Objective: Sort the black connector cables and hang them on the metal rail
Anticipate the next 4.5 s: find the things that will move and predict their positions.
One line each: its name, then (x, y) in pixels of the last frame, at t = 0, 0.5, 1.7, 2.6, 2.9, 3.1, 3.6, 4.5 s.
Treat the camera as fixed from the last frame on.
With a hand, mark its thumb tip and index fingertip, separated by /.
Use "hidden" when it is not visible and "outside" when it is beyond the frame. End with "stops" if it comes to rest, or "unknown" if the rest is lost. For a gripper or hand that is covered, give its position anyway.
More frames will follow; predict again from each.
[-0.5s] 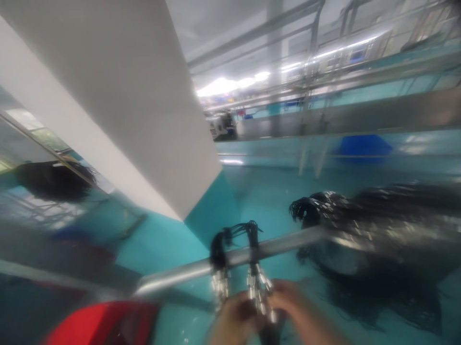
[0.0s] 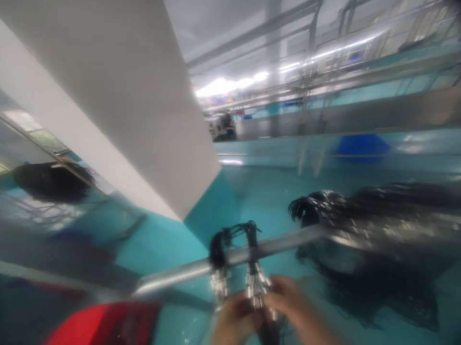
left hand: (262, 318)/(262, 297) (264, 316)/(262, 296) (258, 308)/(259, 304) (256, 312)/(259, 300) (258, 310)/(257, 298) (256, 310)/(255, 299) (254, 307)/(256, 299) (257, 315)/(259, 302)
right hand: (265, 298)/(264, 298) (263, 295)/(264, 298) (261, 289)/(257, 298) (258, 287)/(256, 295) (260, 288)/(257, 288) (257, 286)/(252, 287) (256, 285)/(249, 285) unknown

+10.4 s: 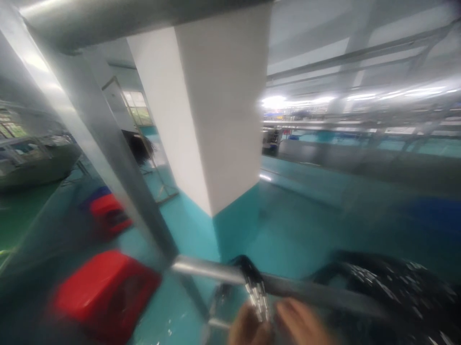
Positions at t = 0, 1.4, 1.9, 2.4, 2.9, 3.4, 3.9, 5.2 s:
bundle of black connector cables: hidden (251, 319) (249, 317) (247, 317) (244, 313) (247, 314) stops

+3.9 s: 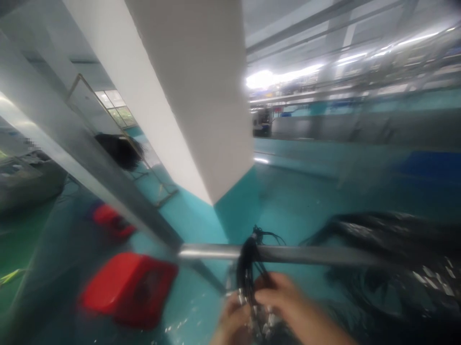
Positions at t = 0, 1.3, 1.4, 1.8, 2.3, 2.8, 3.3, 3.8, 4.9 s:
right hand: (258, 294)/(258, 288) (263, 300)/(255, 292) (264, 297)/(259, 294) (257, 291)/(252, 284) (255, 285)/(257, 291) (264, 283)/(261, 284) (251, 289)/(250, 279) (268, 291)/(270, 294) (258, 281)/(260, 293)

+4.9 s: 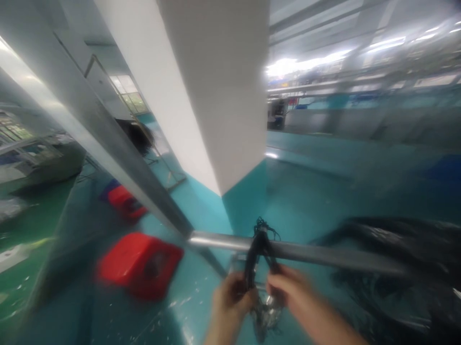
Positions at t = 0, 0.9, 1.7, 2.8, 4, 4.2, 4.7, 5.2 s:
right hand: (269, 275)/(272, 287) (266, 266)/(268, 280) (270, 266)/(273, 273) (264, 274)/(264, 280) (258, 281)/(260, 281) (259, 279)/(260, 283) (270, 279)/(276, 292) (267, 273)/(265, 269)

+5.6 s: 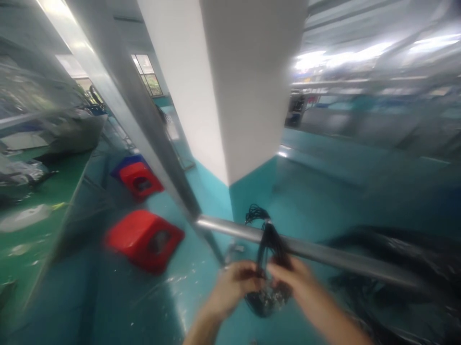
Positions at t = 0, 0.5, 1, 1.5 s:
left hand: (264, 284)/(264, 278) (256, 281)/(255, 272) (270, 287)/(269, 283) (265, 283)/(264, 281)
right hand: (271, 264)/(271, 269) (271, 263)/(274, 278) (269, 269)/(270, 270) (273, 269)/(276, 277)

